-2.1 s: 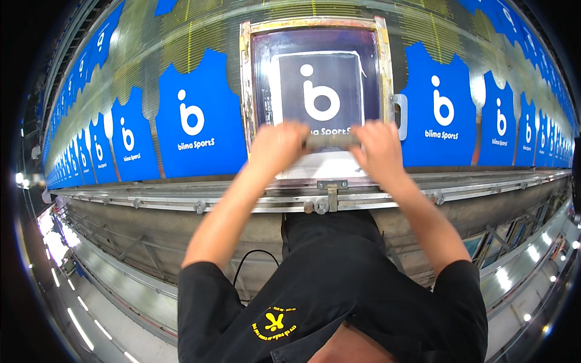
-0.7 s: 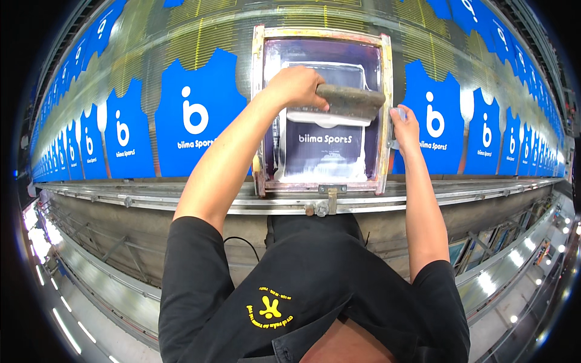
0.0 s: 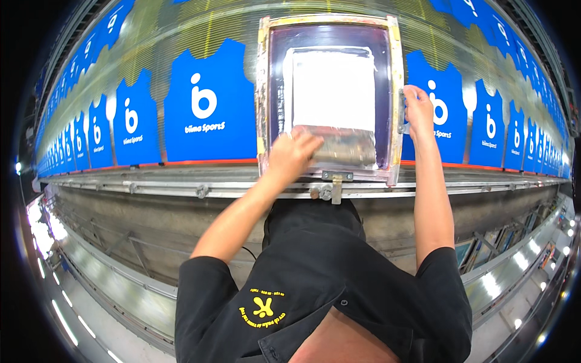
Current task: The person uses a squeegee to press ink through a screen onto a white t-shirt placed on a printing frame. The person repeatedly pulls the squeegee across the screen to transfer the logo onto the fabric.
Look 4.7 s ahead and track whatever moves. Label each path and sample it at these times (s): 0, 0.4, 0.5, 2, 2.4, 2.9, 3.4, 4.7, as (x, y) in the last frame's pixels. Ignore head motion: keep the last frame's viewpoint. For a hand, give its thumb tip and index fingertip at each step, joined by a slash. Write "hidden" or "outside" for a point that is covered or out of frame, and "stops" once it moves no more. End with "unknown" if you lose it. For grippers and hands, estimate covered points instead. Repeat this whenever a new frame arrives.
wooden-handled squeegee: (334, 147) (276, 162) (241, 159) (205, 152) (203, 167) (208, 70) (207, 148) (193, 166)
wooden screen printing frame: (330, 98) (274, 96) (234, 94) (200, 107) (200, 107) (200, 107) (200, 107) (186, 114)
left hand: (310, 158)/(321, 140) (253, 172)/(262, 156) (221, 173)/(226, 156) (190, 158)/(192, 147) (187, 175)/(190, 164) (196, 82)/(191, 75) (198, 160)/(193, 149) (187, 181)/(186, 164)
right hand: (406, 86)/(405, 86) (353, 81)/(357, 77) (307, 86)/(313, 79) (223, 158)/(216, 147) (223, 174)/(216, 160) (216, 74)/(224, 65) (217, 157)/(229, 146) (261, 70)/(272, 69)

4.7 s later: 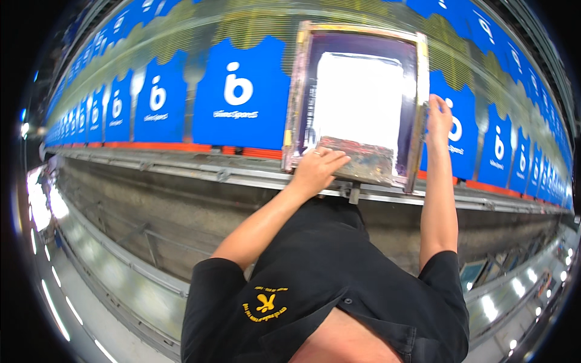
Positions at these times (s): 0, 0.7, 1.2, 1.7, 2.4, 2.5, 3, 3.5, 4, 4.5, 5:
wooden-handled squeegee: (353, 162) (234, 122) (247, 47) (254, 86) (235, 135) (241, 95) (245, 90) (248, 131) (245, 72) (241, 79) (229, 146)
wooden screen printing frame: (358, 106) (246, 94) (239, 91) (239, 91) (239, 91) (239, 91) (239, 91) (239, 91) (250, 95) (241, 90) (222, 94)
left hand: (331, 177)/(348, 158) (218, 133)/(224, 120) (239, 56)/(238, 51) (239, 93)/(234, 89) (222, 142)/(220, 131) (230, 104)/(225, 96) (232, 98)/(229, 89) (237, 141)/(231, 131) (233, 78)/(235, 68) (226, 89)/(230, 77) (215, 164)/(218, 143)
right hand: (431, 96)/(430, 96) (309, 93)/(318, 90) (302, 71)/(316, 67) (270, 92)/(273, 82) (255, 142)/(254, 129) (254, 102)/(260, 92) (261, 96)/(263, 85) (255, 138)/(271, 132) (313, 88)/(322, 90) (310, 77)/(316, 81) (308, 77)/(318, 75)

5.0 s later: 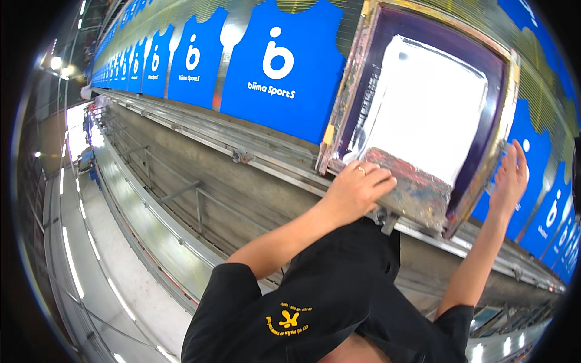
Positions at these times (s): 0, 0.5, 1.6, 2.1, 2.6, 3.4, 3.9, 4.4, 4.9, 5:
wooden-handled squeegee: (406, 189) (404, 191) (417, 182) (463, 57) (452, 85) (444, 124) (437, 123) (407, 167) (460, 70) (459, 58)
wooden screen printing frame: (425, 116) (427, 110) (434, 103) (426, 108) (430, 112) (430, 112) (430, 112) (430, 112) (427, 111) (426, 108)
left hand: (373, 201)/(393, 181) (372, 206)/(393, 187) (389, 180)/(397, 171) (445, 53)/(436, 43) (430, 82)/(423, 68) (419, 123)/(413, 102) (408, 118)/(413, 105) (389, 175)/(378, 151) (441, 72)/(436, 55) (441, 59)/(437, 47)
right hand: (512, 147)/(513, 141) (527, 172)/(528, 158) (501, 156)/(504, 153) (497, 154)/(505, 156) (465, 106)/(478, 99) (461, 144)/(474, 142) (452, 143)/(465, 135) (417, 181)/(437, 178) (504, 151)/(498, 151) (505, 151)/(499, 151)

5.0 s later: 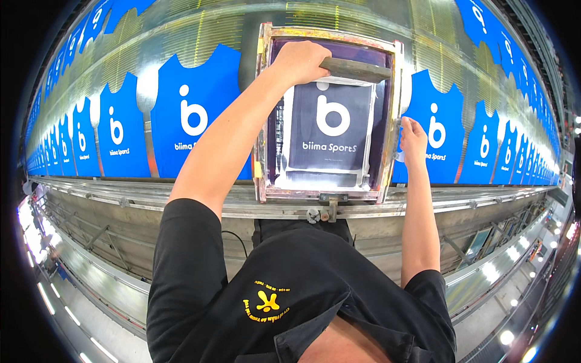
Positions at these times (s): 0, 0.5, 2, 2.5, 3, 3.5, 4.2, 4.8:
wooden-handled squeegee: (343, 70) (327, 186) (199, 60) (193, 161) (190, 178) (197, 88) (201, 163) (191, 67)
wooden screen printing frame: (329, 114) (332, 123) (196, 117) (196, 117) (196, 117) (196, 117) (196, 117) (208, 116)
left hand: (329, 78)/(324, 67) (305, 197)/(316, 182) (187, 72)/(180, 65) (180, 162)/(180, 153) (178, 183)/(174, 174) (187, 98)/(180, 92) (188, 173)/(187, 160) (182, 79)/(183, 69)
right hand: (405, 119)/(401, 120) (415, 111)/(413, 109) (204, 67)/(217, 49) (205, 164)/(206, 162) (206, 184)/(204, 174) (207, 95)/(215, 86) (212, 155)/(225, 148) (271, 103)/(280, 103)

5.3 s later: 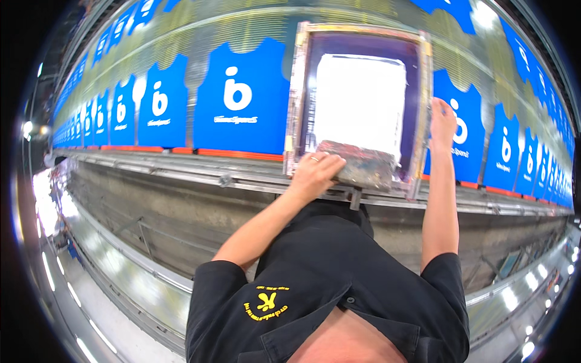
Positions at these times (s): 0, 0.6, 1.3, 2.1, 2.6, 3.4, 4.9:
wooden-handled squeegee: (354, 165) (239, 145) (249, 50) (232, 162) (244, 47) (231, 136) (189, 142)
wooden screen printing frame: (360, 109) (246, 95) (240, 98) (240, 98) (240, 98) (240, 98) (199, 94)
left hand: (331, 178)/(343, 160) (221, 151)/(226, 138) (236, 58)/(229, 52) (217, 174)/(219, 159) (235, 57)/(228, 51) (220, 146)/(214, 136) (180, 153)/(181, 139)
right hand: (434, 99)/(433, 100) (310, 90)/(317, 90) (265, 52)/(280, 40) (249, 179)/(243, 163) (251, 55)/(261, 45) (235, 144)/(250, 135) (246, 76)/(253, 76)

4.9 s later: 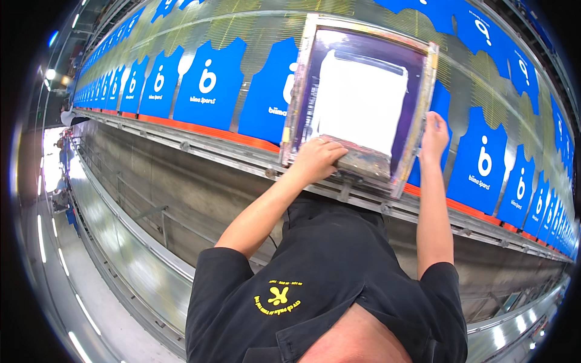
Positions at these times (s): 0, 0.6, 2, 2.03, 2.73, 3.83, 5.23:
wooden-handled squeegee: (354, 159) (298, 89) (280, 149) (282, 139) (289, 122) (308, 54) (197, 96)
wooden screen printing frame: (360, 104) (305, 101) (295, 96) (295, 96) (295, 96) (305, 103) (224, 90)
left hand: (333, 167)/(344, 151) (283, 92)/(282, 87) (262, 151)/(262, 141) (266, 142)/(262, 133) (275, 124)/(269, 116) (294, 57)/(294, 52) (187, 101)/(190, 93)
right hand: (430, 114)/(429, 113) (361, 103)/(368, 104) (295, 163)/(298, 148) (298, 153)/(302, 139) (301, 130)/(309, 122) (364, 100)/(370, 103) (253, 82)/(264, 81)

